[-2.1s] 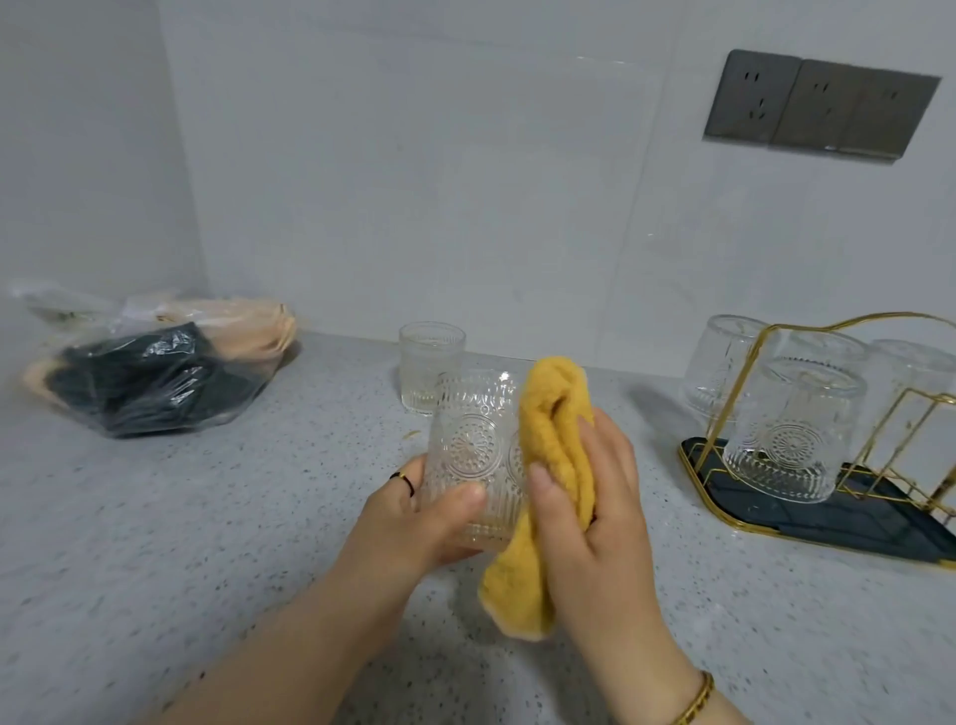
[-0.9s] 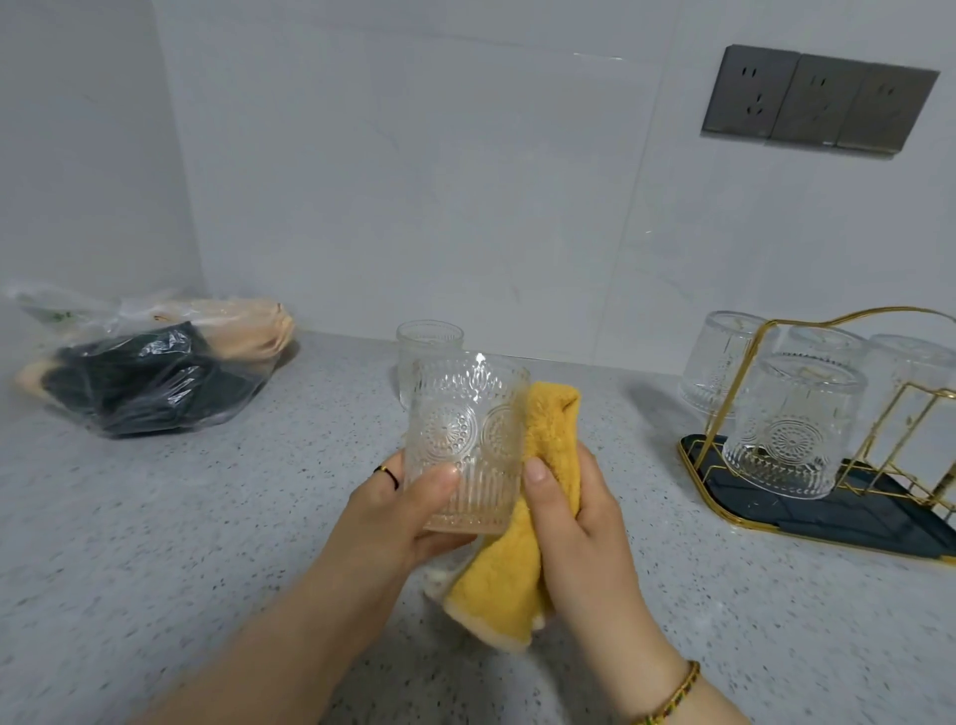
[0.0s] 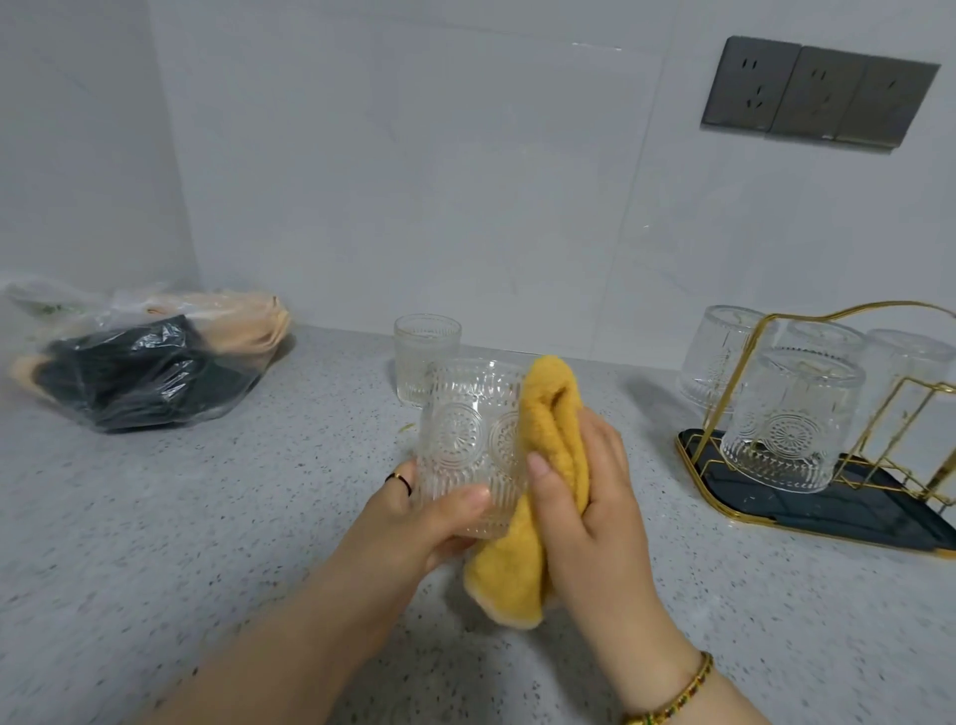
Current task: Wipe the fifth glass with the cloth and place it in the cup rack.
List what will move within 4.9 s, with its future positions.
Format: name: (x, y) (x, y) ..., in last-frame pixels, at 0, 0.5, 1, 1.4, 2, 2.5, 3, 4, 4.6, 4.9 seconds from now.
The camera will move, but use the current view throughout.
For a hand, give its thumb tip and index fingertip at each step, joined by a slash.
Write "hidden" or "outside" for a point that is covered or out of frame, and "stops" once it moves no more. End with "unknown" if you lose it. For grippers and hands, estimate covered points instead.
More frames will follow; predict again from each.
clear embossed glass: (471, 445) (453, 430) (437, 424) (455, 432) (436, 438) (459, 448) (463, 454) (468, 454) (458, 448) (439, 440)
yellow cloth: (535, 486) (513, 494) (500, 530) (507, 537) (496, 533) (525, 530) (525, 523) (531, 518) (523, 527) (501, 522)
left hand: (488, 502)/(482, 454) (476, 488)/(471, 443) (461, 476)/(451, 426) (468, 475)/(462, 434) (500, 487)/(460, 445) (495, 512)/(500, 463) (490, 514)/(504, 472) (498, 511)/(488, 463) (487, 506)/(476, 451) (490, 481)/(447, 438)
right hand: (519, 462)/(529, 406) (500, 485)/(496, 422) (484, 487)/(487, 462) (503, 457)/(503, 456) (481, 502)/(488, 455) (513, 449)/(518, 467) (510, 446)/(515, 449) (518, 447)/(519, 462) (504, 456)/(497, 479) (487, 486)/(475, 440)

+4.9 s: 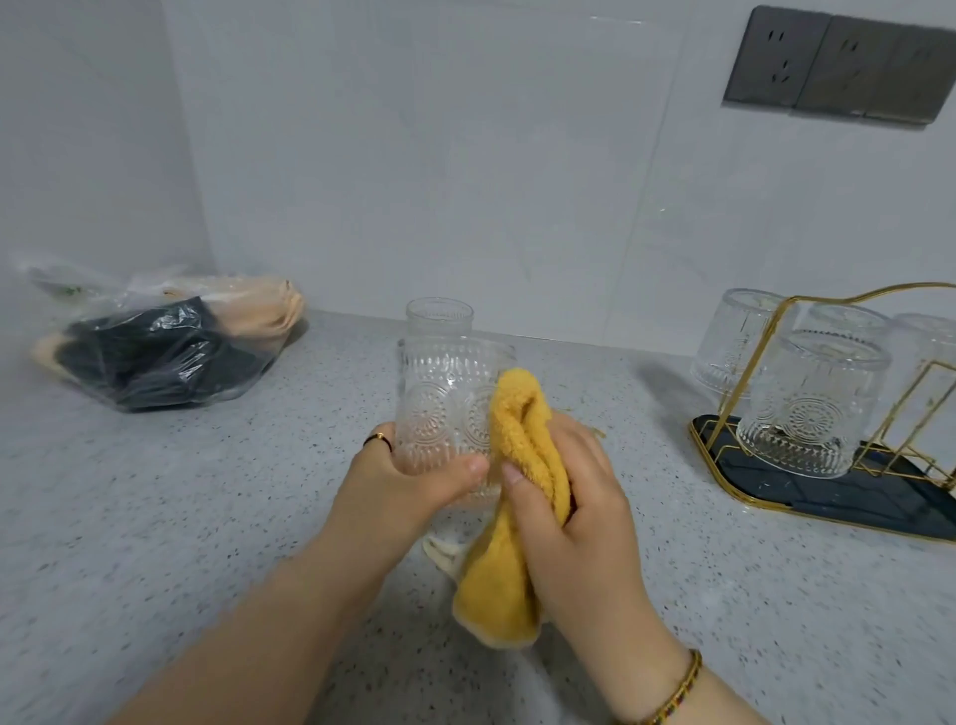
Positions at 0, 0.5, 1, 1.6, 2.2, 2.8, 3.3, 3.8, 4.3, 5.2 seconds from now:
clear embossed glass: (451, 420) (474, 415) (464, 419) (461, 420) (470, 423) (476, 415) (476, 417) (469, 410) (475, 421) (465, 420)
yellow cloth: (514, 501) (527, 507) (519, 496) (521, 488) (532, 483) (538, 488) (539, 484) (544, 513) (536, 504) (533, 502)
left hand: (502, 460)/(459, 419) (475, 453)/(489, 430) (488, 467)/(483, 433) (478, 456)/(490, 437) (482, 467)/(500, 439) (482, 461)/(516, 430) (459, 451)/(491, 432) (469, 464)/(487, 426) (486, 472)/(490, 428) (473, 472)/(481, 427)
right hand: (500, 464)/(488, 420) (524, 433)/(518, 434) (503, 471)/(508, 407) (508, 467)/(495, 402) (519, 460)/(528, 400) (518, 463)/(533, 419) (512, 470)/(531, 419) (523, 446)/(528, 456) (514, 431)/(523, 426) (529, 458)/(509, 424)

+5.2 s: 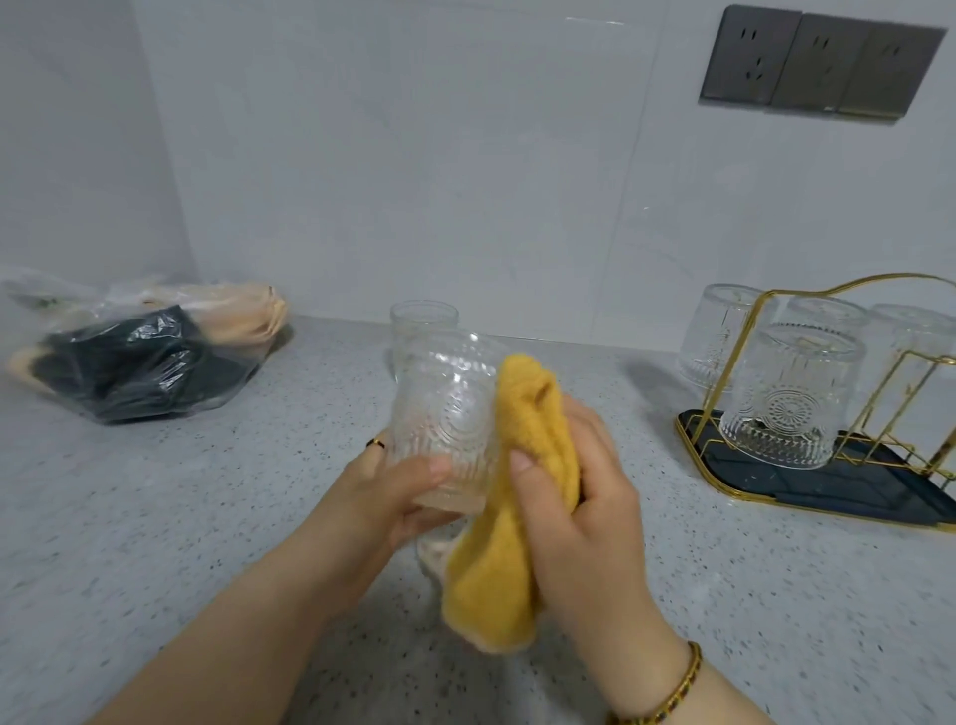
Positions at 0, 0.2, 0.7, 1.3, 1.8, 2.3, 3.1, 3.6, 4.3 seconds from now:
clear embossed glass: (447, 422) (489, 455) (505, 508) (484, 461) (496, 505) (488, 500) (485, 468) (477, 470) (468, 454)
yellow cloth: (511, 501) (610, 425) (595, 518) (568, 444) (544, 479) (516, 482) (512, 468) (510, 471) (508, 453)
left hand: (453, 473)/(465, 428) (479, 532)/(494, 448) (481, 574)/(522, 488) (454, 531)/(506, 483) (460, 585)/(492, 522) (468, 472)/(493, 471) (481, 495)/(460, 410) (471, 497)/(453, 411) (431, 432)/(461, 453)
right hand: (506, 457)/(485, 424) (597, 391)/(600, 361) (576, 448)/(557, 464) (587, 423)/(575, 365) (559, 457)/(556, 380) (494, 496)/(528, 354) (498, 454)/(518, 381) (507, 436)/(543, 364) (481, 484)/(528, 350)

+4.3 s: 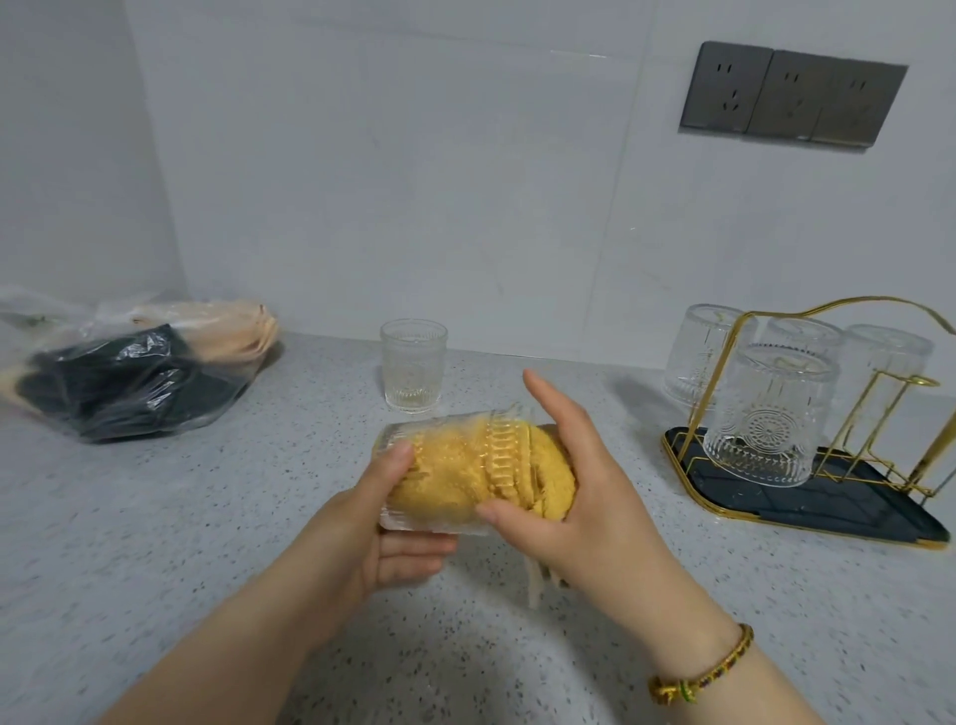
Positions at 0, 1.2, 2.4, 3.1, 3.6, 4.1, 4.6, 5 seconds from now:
clear embossed glass: (453, 474) (452, 495) (396, 421) (372, 420) (379, 421) (383, 421) (387, 424) (403, 436)
yellow cloth: (490, 474) (481, 494) (483, 485) (441, 545) (468, 523) (453, 543) (465, 530) (503, 510)
left hand: (416, 453)/(447, 473) (428, 456)/(434, 464) (395, 434)/(396, 417) (449, 468)/(410, 421) (451, 476)/(412, 429) (458, 484)/(414, 423) (463, 480)/(413, 425) (465, 498)/(423, 444)
right hand: (464, 505)/(510, 373) (473, 471)/(512, 406) (497, 459)/(526, 431) (449, 505)/(437, 478) (471, 482)/(449, 468) (463, 491)/(436, 493) (473, 477)/(457, 490) (505, 458)/(494, 467)

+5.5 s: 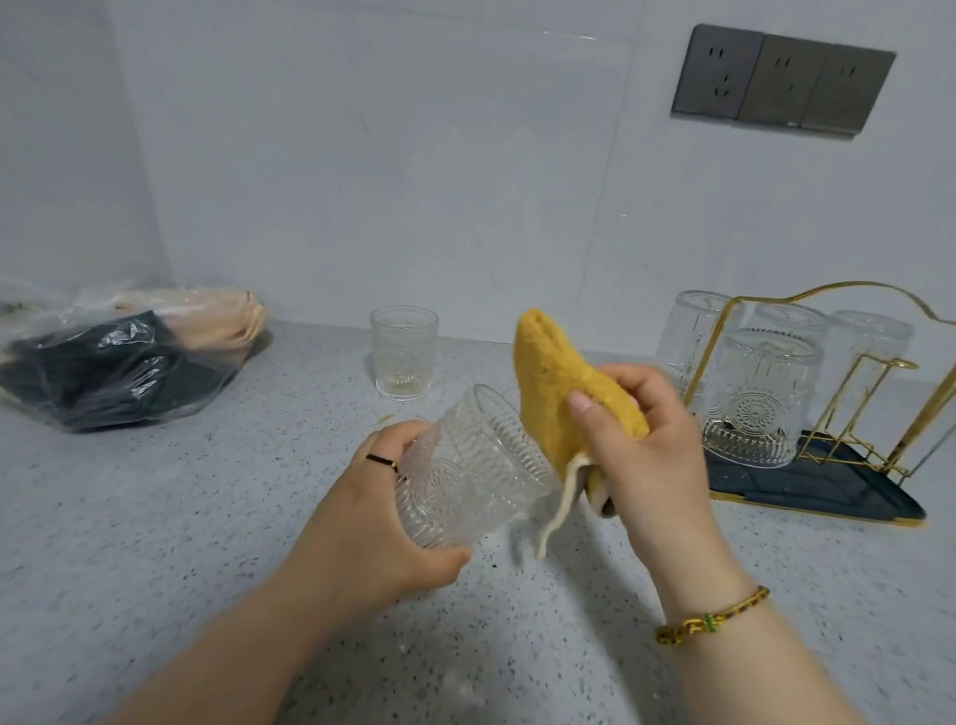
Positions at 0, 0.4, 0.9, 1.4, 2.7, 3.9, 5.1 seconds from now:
clear embossed glass: (471, 471) (474, 499) (470, 505) (457, 457) (446, 498) (453, 475) (478, 457)
yellow cloth: (569, 407) (544, 461) (541, 473) (531, 486) (513, 482) (531, 475) (690, 477)
left hand: (488, 553)/(451, 436) (487, 581)/(472, 456) (494, 597)/(474, 447) (469, 458)/(450, 418) (398, 423)/(443, 454) (429, 444)/(446, 426) (458, 423)/(458, 412)
right hand: (555, 391)/(582, 385) (551, 409)/(536, 406) (505, 450)/(522, 429) (524, 431)/(522, 433) (477, 463)/(500, 429) (502, 431)/(520, 442) (739, 398)/(686, 410)

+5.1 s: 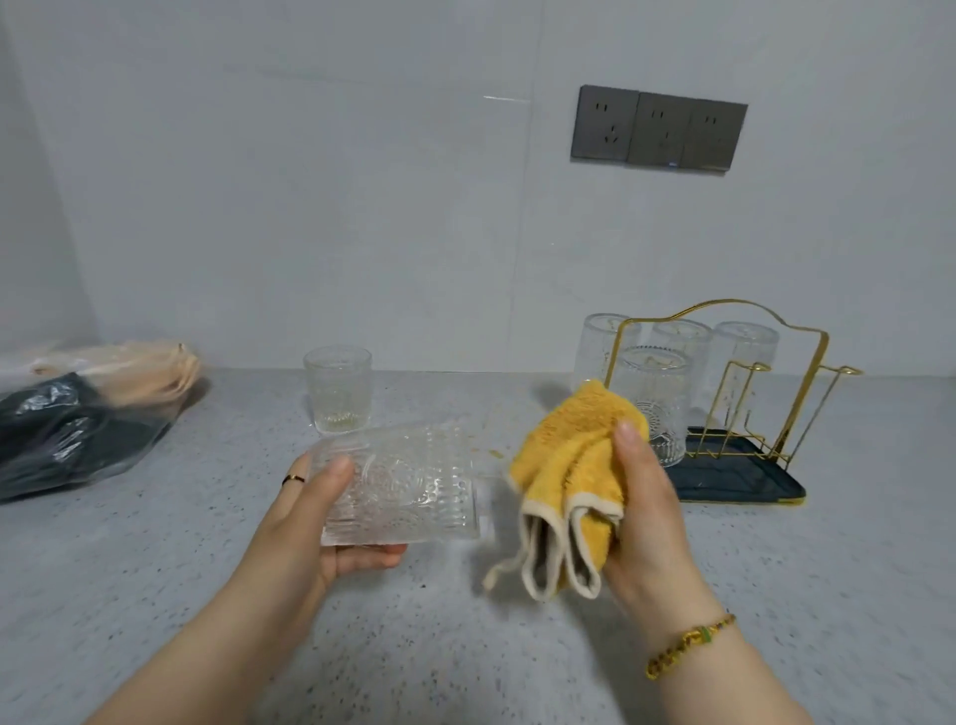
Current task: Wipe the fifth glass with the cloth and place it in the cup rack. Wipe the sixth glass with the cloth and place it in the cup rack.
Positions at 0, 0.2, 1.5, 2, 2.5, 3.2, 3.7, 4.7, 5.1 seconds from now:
clear embossed glass: (397, 483) (485, 433) (730, 409) stops
yellow cloth: (575, 481) (730, 505) (851, 507) (804, 524) (569, 489) (525, 453) (521, 443) (357, 457) (390, 515)
clear embossed glass: (339, 389) (339, 389) (339, 389) (339, 389) (339, 389) (341, 385) (335, 384) (324, 437) (337, 444)
left hand: (366, 454)/(376, 443) (483, 395)/(448, 377) (791, 389)/(740, 344) (809, 456)/(788, 418) (589, 405)/(584, 394) (372, 397)/(303, 383) (369, 391)/(313, 377) (336, 439)/(358, 435) (343, 456)/(357, 429)
right hand: (600, 410)/(575, 423) (766, 451)/(731, 448) outside/(827, 441) (932, 503)/(770, 437) (560, 515)/(553, 433) (534, 420)/(534, 416) (534, 414)/(533, 406) (304, 528)/(340, 452) (369, 481)/(380, 457)

